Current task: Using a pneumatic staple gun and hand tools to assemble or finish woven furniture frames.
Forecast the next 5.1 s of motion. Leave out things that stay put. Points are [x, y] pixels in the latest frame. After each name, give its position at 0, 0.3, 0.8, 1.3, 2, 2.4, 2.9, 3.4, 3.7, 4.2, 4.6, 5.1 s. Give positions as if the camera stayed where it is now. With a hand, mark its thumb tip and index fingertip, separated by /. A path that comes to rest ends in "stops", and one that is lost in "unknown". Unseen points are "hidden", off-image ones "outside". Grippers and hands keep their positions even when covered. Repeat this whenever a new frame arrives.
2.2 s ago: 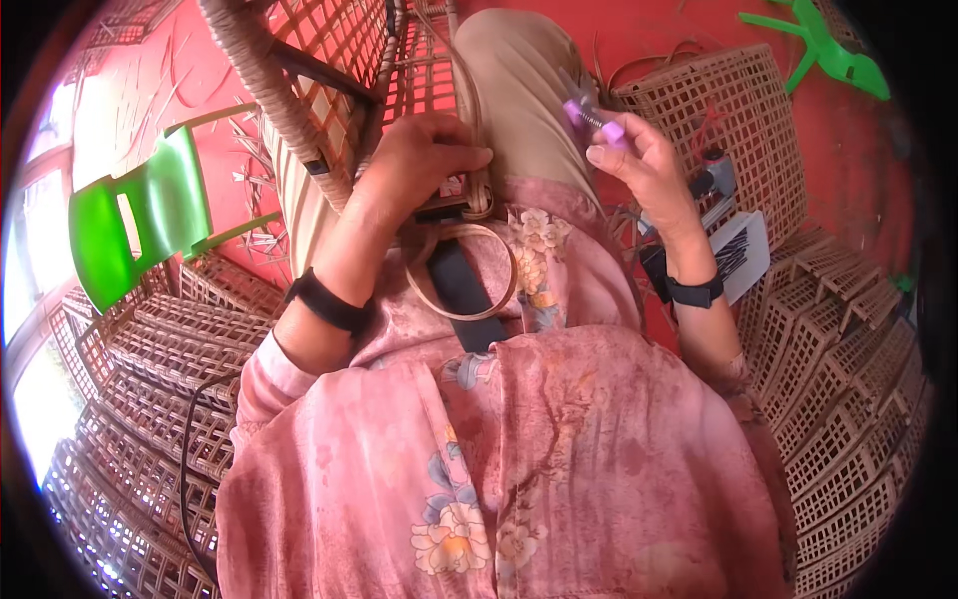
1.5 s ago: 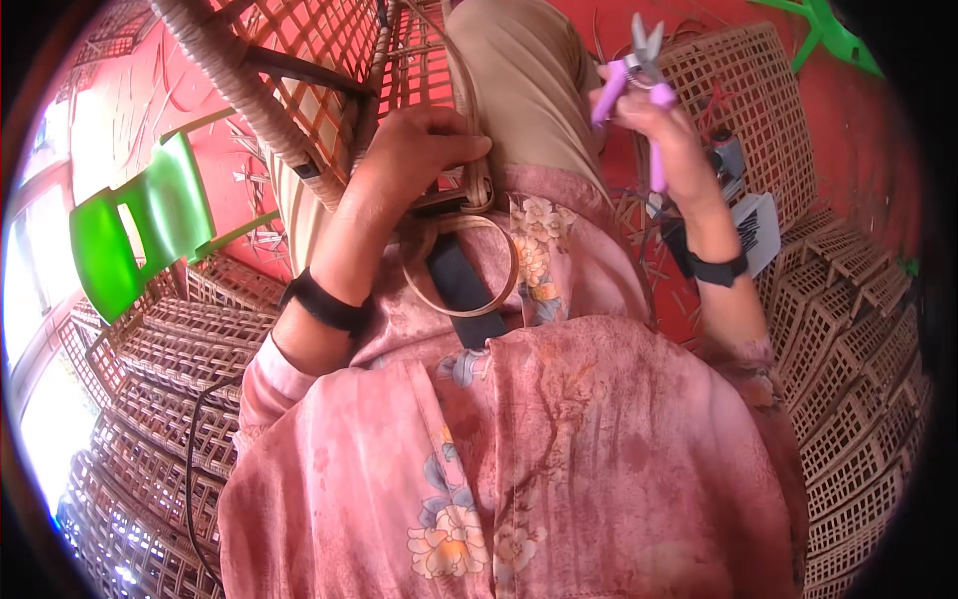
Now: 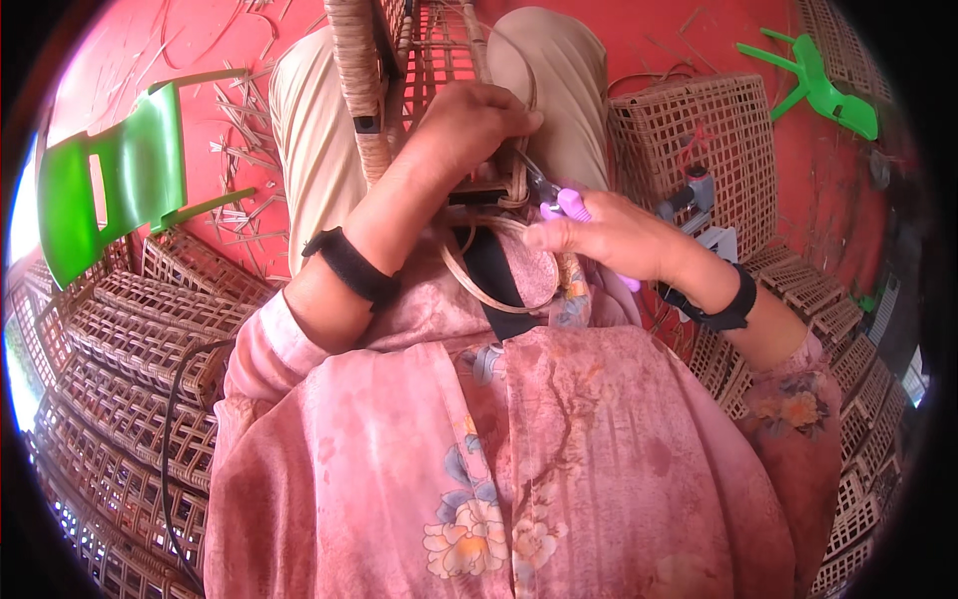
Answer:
purple-handled snips: [555, 198] [545, 197] [687, 121] [666, 110] [652, 115] stops
metal weaving blade with red cord: [692, 141] [692, 141] [692, 141] [692, 141] [690, 141] [731, 146] [742, 153] [722, 145] [715, 171] [654, 183] [632, 203] [569, 224]
woven rattan furniture frame: [419, 75] [416, 80] [399, 7] outside outside outside [430, 12] [430, 12] [430, 12] [402, 59] [408, 60] [406, 66]
rattan strip offcut: [527, 67] [556, 56] hidden hidden hidden hidden hidden hidden hidden hidden hidden hidden
left hand: [529, 124]/[519, 134] [538, 122]/[526, 131] [488, 97]/[484, 105] [471, 206]/[479, 192] [470, 206]/[476, 194] [468, 206]/[468, 194] [622, 175]/[646, 115] [594, 121]/[610, 101] [549, 134]/[541, 84] [495, 209]/[489, 187] [499, 213]/[502, 197] [497, 194]/[484, 184]
right hand: [533, 241]/[552, 229] [523, 247]/[559, 236] [685, 125]/[623, 128] [647, 96]/[646, 118] [677, 146]/[682, 147] [757, 164]/[750, 163] [786, 170]/[777, 126] [670, 186]/[628, 132] [763, 177]/[717, 140] [642, 177]/[623, 168] [606, 210]/[599, 189] [537, 254]/[540, 244]

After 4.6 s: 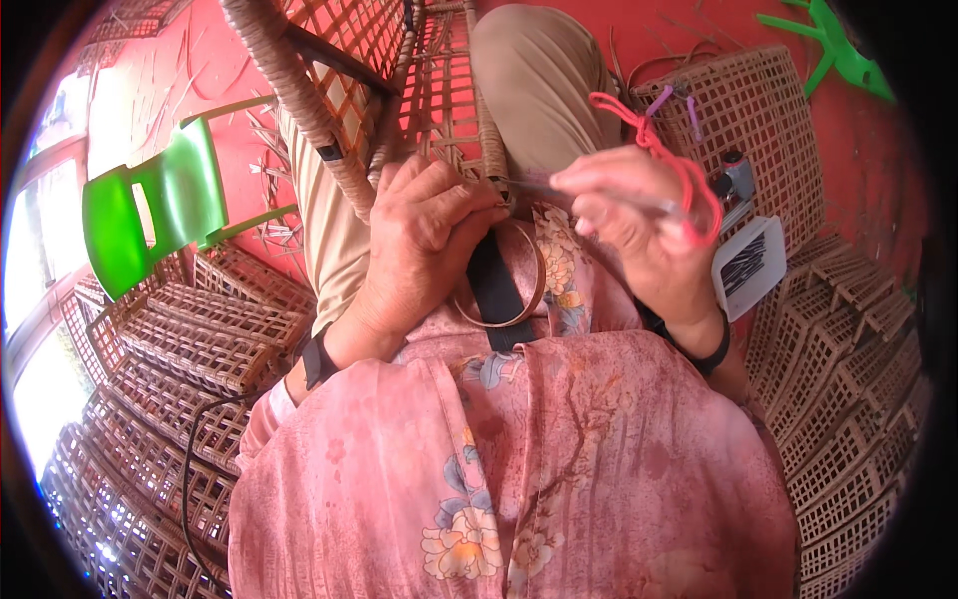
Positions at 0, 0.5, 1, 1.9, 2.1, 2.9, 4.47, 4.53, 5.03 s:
metal weaving blade with red cord: [599, 196] [553, 223] [583, 223] [623, 229] [717, 248] [545, 126] [758, 140] [773, 148] [736, 152]
woven rattan furniture frame: [382, 82] [388, 86] [386, 82] [379, 76] [377, 80] [396, 47] outside outside outside
left hand: [492, 217]/[493, 201] [494, 198]/[481, 189] [508, 197]/[488, 183] [498, 194]/[487, 183] [500, 193]/[477, 182] [480, 133]/[493, 127] [495, 163]/[473, 168] [492, 158]/[473, 169] [491, 153]/[468, 175]
right hand: [577, 207]/[571, 184] [528, 257]/[523, 248] [542, 231]/[543, 218] [599, 238]/[596, 220] [743, 244]/[705, 208] [493, 197]/[517, 158] [770, 125]/[745, 119] [788, 139]/[769, 131] [730, 153]/[730, 138]

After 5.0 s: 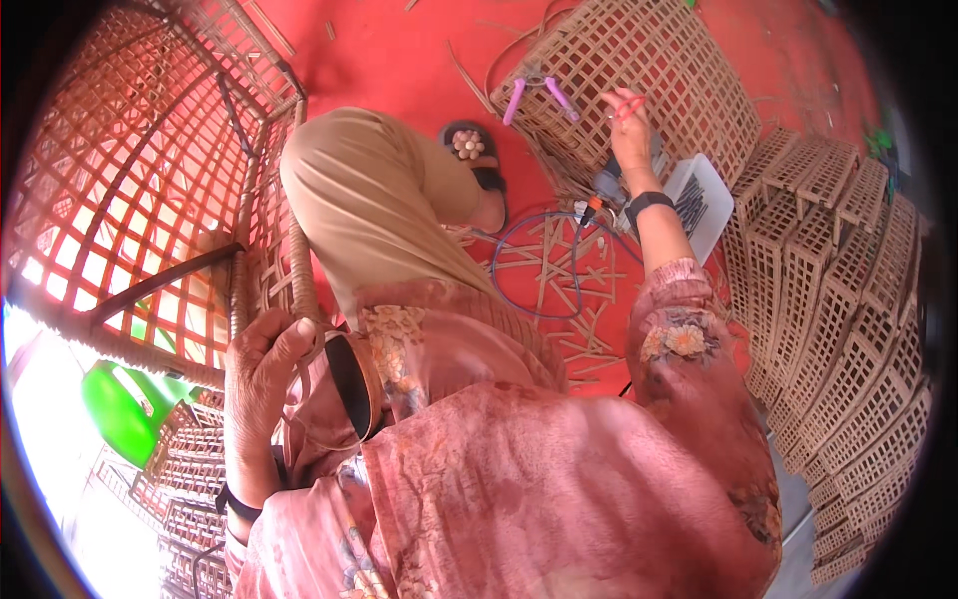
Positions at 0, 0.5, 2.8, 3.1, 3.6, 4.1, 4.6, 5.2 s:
metal weaving blade with red cord: [623, 108] [570, 126] stops
gray pneumatic staple gun: [615, 177] [615, 158] [130, 441] [138, 432] [136, 421] [86, 371] [250, 325] [513, 275]
woven rattan furniture frame: [172, 195] [170, 211] hidden [258, 295] [252, 301] [170, 310] [221, 261] [199, 272]
right hand: [615, 113]/[607, 98] [610, 127]/[626, 124] [242, 258]/[296, 253] [241, 279]/[291, 276] [241, 280]/[289, 286] [216, 262]/[288, 253] [542, 194]/[554, 183] [582, 223]/[587, 225]

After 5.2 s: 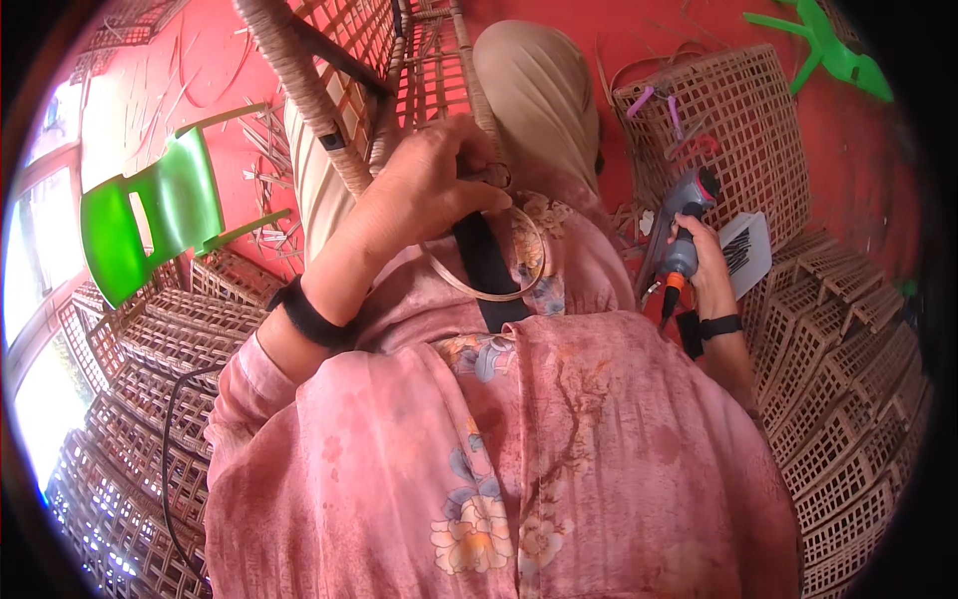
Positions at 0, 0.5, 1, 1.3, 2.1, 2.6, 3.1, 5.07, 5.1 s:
gray pneumatic staple gun: [684, 222] [720, 214] [714, 188] [704, 194] stops
woven rattan furniture frame: [382, 82] [361, 64] [363, 26] [363, 26] [411, 96] [376, 93] [370, 8] outside outside
long rattan binding strip: [488, 295] [488, 295] [488, 295] [488, 295] [461, 322] [440, 298] [431, 120] outside outside
left hand: [499, 205]/[481, 163] [490, 205]/[470, 161] [417, 164]/[412, 133] [250, 161]/[244, 147] [463, 304]/[435, 286] [395, 232]/[366, 236] [452, 178]/[457, 129] [460, 16]/outside [460, 16]/outside
right hand: [678, 214]/[678, 218] [706, 204]/[709, 205] [681, 176]/[686, 185] [693, 139]/[700, 137] [494, 195]/[493, 189] [479, 226]/[453, 208] [442, 179]/[421, 192] unknown

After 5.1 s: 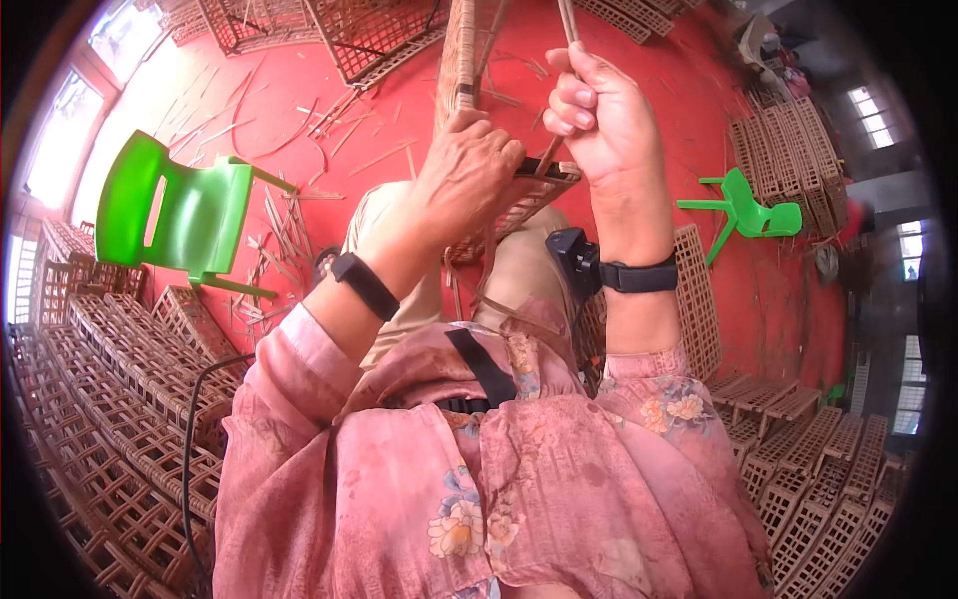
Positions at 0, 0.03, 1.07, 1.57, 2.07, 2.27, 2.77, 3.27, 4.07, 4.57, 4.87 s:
woven rattan furniture frame: [486, 135] [488, 134] [491, 117] [493, 132] [478, 66] [490, 58] [487, 50] [478, 53] [471, 50] [517, 56] [529, 56]
long rattan binding strip: [557, 135] [557, 134] [498, 109] [479, 250] [473, 228] [482, 260] [478, 258] [543, 259] [576, 260] [582, 252] [609, 253]
left hand: [531, 187]/[510, 164] [531, 187]/[509, 165] [512, 183]/[543, 150] [505, 180]/[530, 161] [495, 184]/[532, 170] [549, 191]/[514, 189] [524, 177]/[524, 162] [535, 183]/[516, 166] [539, 183]/[519, 167] [542, 175]/[527, 162] [562, 174]/[545, 157]
right hand: [580, 47]/[553, 56] [577, 46]/[551, 55] [503, 114]/[486, 128] [592, 161]/[582, 156] [501, 210]/[501, 203] [484, 221]/[492, 212] [490, 225]/[490, 230] [535, 260]/[527, 230] [567, 254]/[558, 236] [586, 247]/[582, 230] [629, 223]/[624, 208]

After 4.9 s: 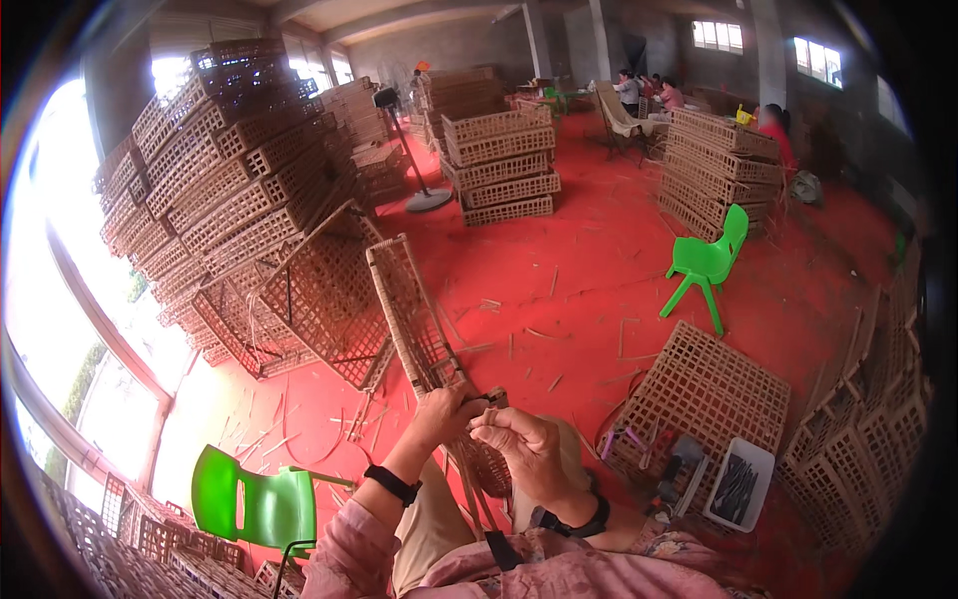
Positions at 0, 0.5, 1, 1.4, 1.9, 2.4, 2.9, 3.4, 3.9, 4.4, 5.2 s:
woven rattan furniture frame: [422, 344] [406, 363] [404, 368] [407, 371] [405, 372] [404, 371] [416, 379] [442, 387] stops
long rattan binding strip: [472, 457] [515, 426] [513, 413] [515, 418] [503, 421] [515, 422] [515, 433] [494, 445] [488, 438] [483, 435] [479, 432]
left hand: [483, 408]/[473, 402] [513, 398]/[507, 390] [522, 386]/[522, 381] [523, 385]/[523, 384] [520, 387]/[518, 381] [522, 390]/[514, 385] [498, 390]/[492, 391] [489, 394]/[485, 399] [487, 393]/[483, 397] [488, 393]/[482, 396] [491, 393]/[490, 390]
right hand: [481, 431]/[477, 423] [510, 449]/[510, 450] [511, 441]/[518, 445] [515, 444]/[521, 451] [505, 449]/[509, 454] [519, 447]/[521, 448] [518, 443]/[512, 445] [508, 454]/[500, 456] [496, 447]/[488, 449] [486, 440]/[477, 443] [480, 433]/[474, 437]

